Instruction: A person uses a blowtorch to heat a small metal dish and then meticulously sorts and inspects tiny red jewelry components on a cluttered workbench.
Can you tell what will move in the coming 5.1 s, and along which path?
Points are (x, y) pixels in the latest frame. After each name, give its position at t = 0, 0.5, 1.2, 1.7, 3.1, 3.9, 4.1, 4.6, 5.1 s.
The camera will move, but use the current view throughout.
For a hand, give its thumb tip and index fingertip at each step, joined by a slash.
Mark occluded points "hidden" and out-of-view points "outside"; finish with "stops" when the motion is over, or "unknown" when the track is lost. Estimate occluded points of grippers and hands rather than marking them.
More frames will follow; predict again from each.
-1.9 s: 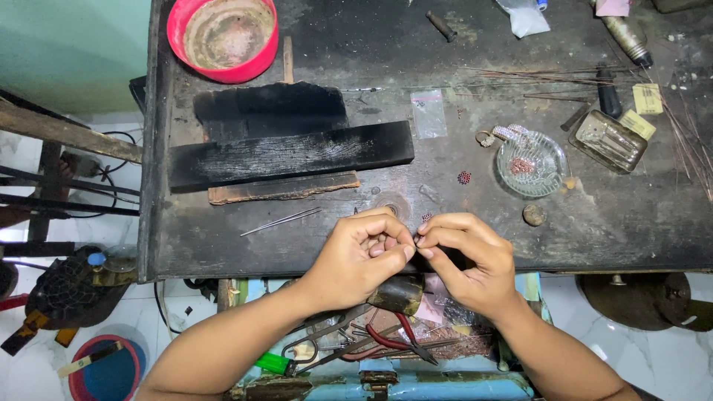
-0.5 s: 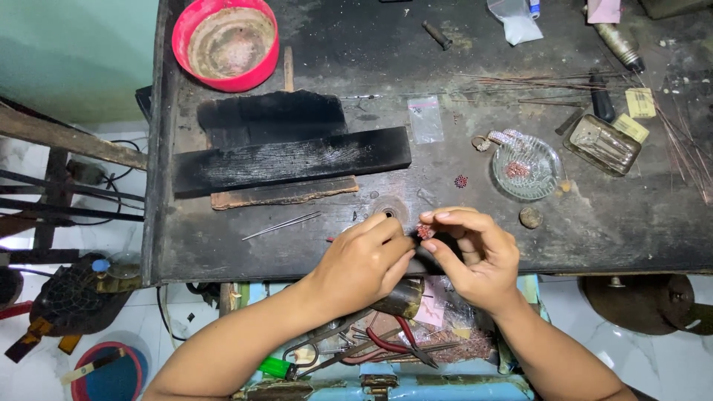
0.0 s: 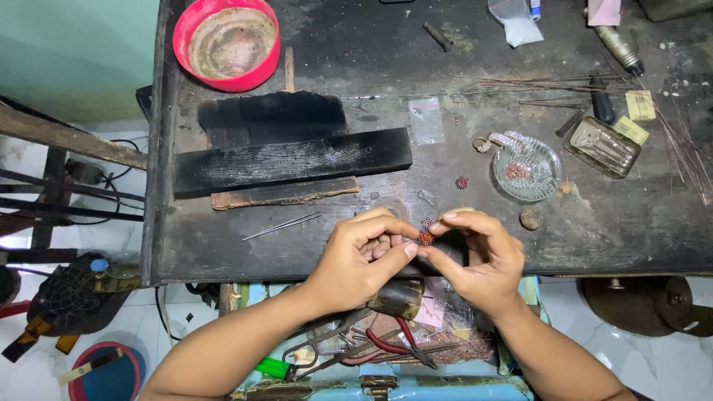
red beaded jewelry cluster: (426, 237) (418, 233) (408, 227) (471, 197) hidden (439, 183) stops
left hand: (411, 246)/(419, 237) (329, 184)/(327, 177) (401, 235)/(406, 227) (363, 195)/(367, 185) (321, 156)/(323, 150) (387, 272)/(392, 222) (372, 290)/(386, 237) (355, 269)/(375, 225) (386, 237)/(385, 204)
right hand: (421, 249)/(447, 219) (439, 228)/(471, 198) (419, 235)/(426, 215) (464, 200)/(475, 185) (446, 181)/(437, 170) (473, 183)/(478, 172) (482, 181)/(490, 167) (480, 181)/(485, 181) (443, 184)/(448, 171)

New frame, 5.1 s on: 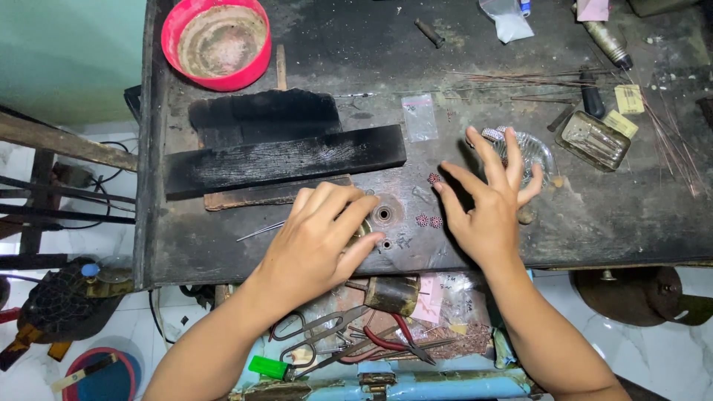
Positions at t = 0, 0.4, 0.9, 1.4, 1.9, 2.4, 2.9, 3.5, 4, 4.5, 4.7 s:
red beaded jewelry cluster: (422, 221) (422, 221) (421, 199) (418, 172) (421, 185) (427, 190) (434, 213) (462, 209) (446, 219) (442, 214) (441, 212)
long-nose pliers with worn dark red handles: (391, 351) (391, 351) (391, 351) (391, 351) (391, 351) (413, 342) (417, 367) (469, 342) (419, 315) (409, 303) (410, 301)
left hand: (380, 235)/(379, 202) (358, 205)/(355, 186) (335, 190)/(336, 176) (390, 281)/(386, 275) (346, 356)/(340, 351) (393, 353)/(381, 357) (385, 365)/(380, 362) (412, 330)/(440, 297) (415, 295)/(429, 279) (413, 292)/(425, 275) (413, 290)/(425, 274)
right hand: (437, 181)/(441, 168) (422, 212)/(427, 203) (425, 215)/(427, 212) (417, 182)/(430, 167) (418, 186)/(436, 178) (428, 194)/(458, 179) (434, 219)/(468, 206) (459, 215)/(489, 209) (445, 221)/(475, 212) (440, 221)/(469, 211) (440, 217)/(460, 215)

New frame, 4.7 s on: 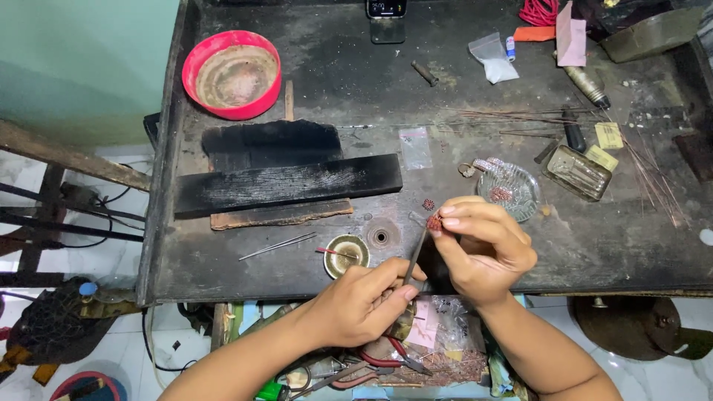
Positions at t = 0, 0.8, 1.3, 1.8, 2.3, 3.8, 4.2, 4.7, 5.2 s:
red beaded jewelry cluster: (435, 223) (425, 226) (430, 236) (432, 240) (434, 249) (432, 241) (439, 244) (433, 246) (427, 244)
long-nose pliers with worn dark red handles: (404, 287) (394, 280) (392, 284) (397, 284) (398, 286) (399, 328) (405, 332) (412, 337) (412, 311)
left hand: (408, 295)/(420, 280) (405, 287)/(418, 271) (408, 300)/(412, 283) (408, 303)/(415, 244) (406, 308)/(421, 248) (417, 343)/(418, 332) (404, 365)/(402, 350) (414, 350)/(412, 339) (423, 327)/(428, 325)
right hand: (434, 228)/(451, 224) (426, 234)/(438, 231) (430, 241)/(447, 237) (433, 240)/(447, 238) (436, 246)/(448, 246) (434, 242)/(451, 239) (435, 243)/(458, 236) (431, 250)/(454, 243) (426, 248)/(445, 240)

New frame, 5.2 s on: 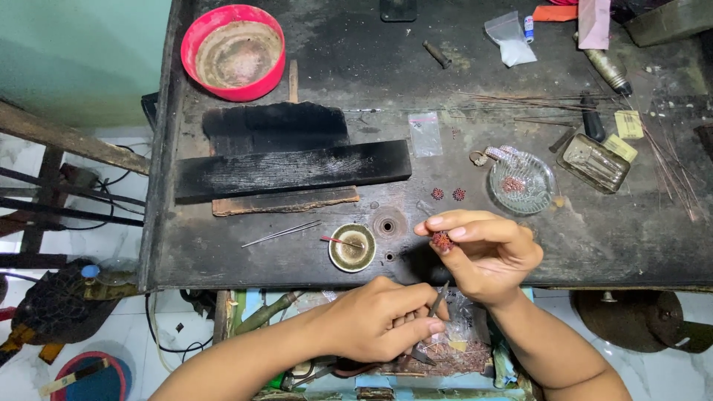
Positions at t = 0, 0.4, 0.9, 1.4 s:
red beaded jewelry cluster: (440, 241) (428, 242) (427, 239) (425, 237)
long-nose pliers with worn dark red handles: (429, 316) (415, 305) (420, 350) (419, 355)
left hand: (434, 326)/(438, 324) (424, 309)/(431, 305) (416, 357)/(410, 342) (417, 359)/(398, 347)
right hand: (438, 245)/(459, 237) (429, 248)/(445, 240) (424, 240)/(439, 235) (424, 241)/(438, 235)

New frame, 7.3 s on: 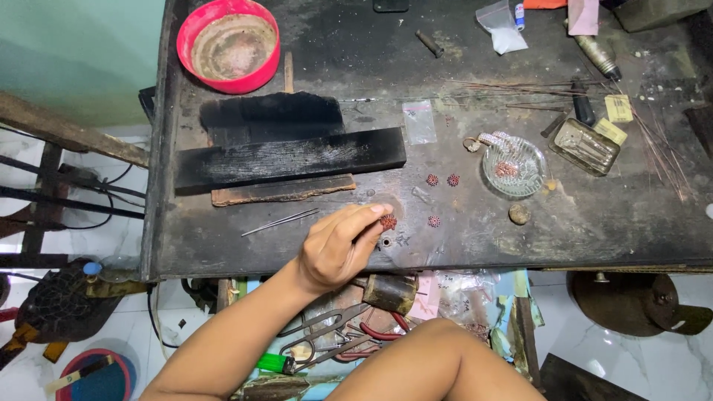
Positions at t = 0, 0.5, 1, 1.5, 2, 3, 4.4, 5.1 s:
red beaded jewelry cluster: (388, 222) (385, 221) (387, 224) (386, 220) (373, 212) (376, 209) (352, 189) (357, 190)
left hand: (381, 220)/(381, 208) (379, 220)/(380, 207) (380, 221)/(380, 208) (381, 219)/(382, 210) (370, 211)/(372, 208) (372, 204)/(375, 203) (365, 190)/(356, 180) (368, 191)/(361, 185)

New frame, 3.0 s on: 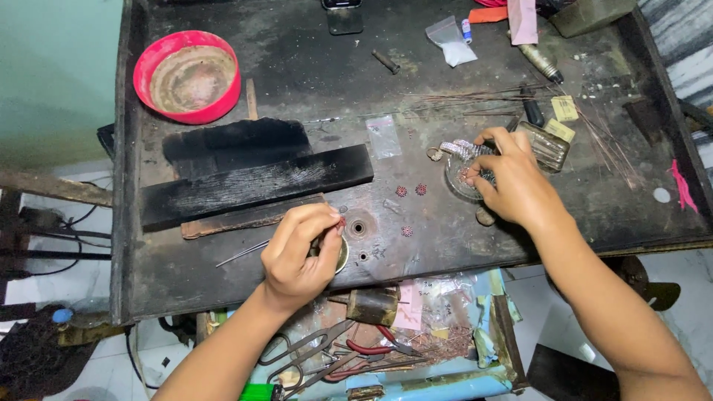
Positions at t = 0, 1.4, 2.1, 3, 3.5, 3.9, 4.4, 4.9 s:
red beaded jewelry cluster: (341, 224) (316, 207) (322, 207) (330, 212) (331, 212) (338, 221) (336, 221) (341, 224)
left hand: (337, 219)/(339, 218) (330, 206)/(320, 198) (333, 207)/(325, 202) (337, 212)/(332, 206) (339, 213)/(332, 204) (347, 223)/(339, 214) (340, 235)/(337, 216) (343, 235)/(341, 217)
right hand: (474, 184)/(476, 180) (429, 174)/(437, 168) (474, 178)/(468, 168) (480, 174)/(467, 165) (477, 175)/(473, 164) (387, 202)/(378, 200) (377, 237)/(375, 229) (389, 263)/(398, 242)

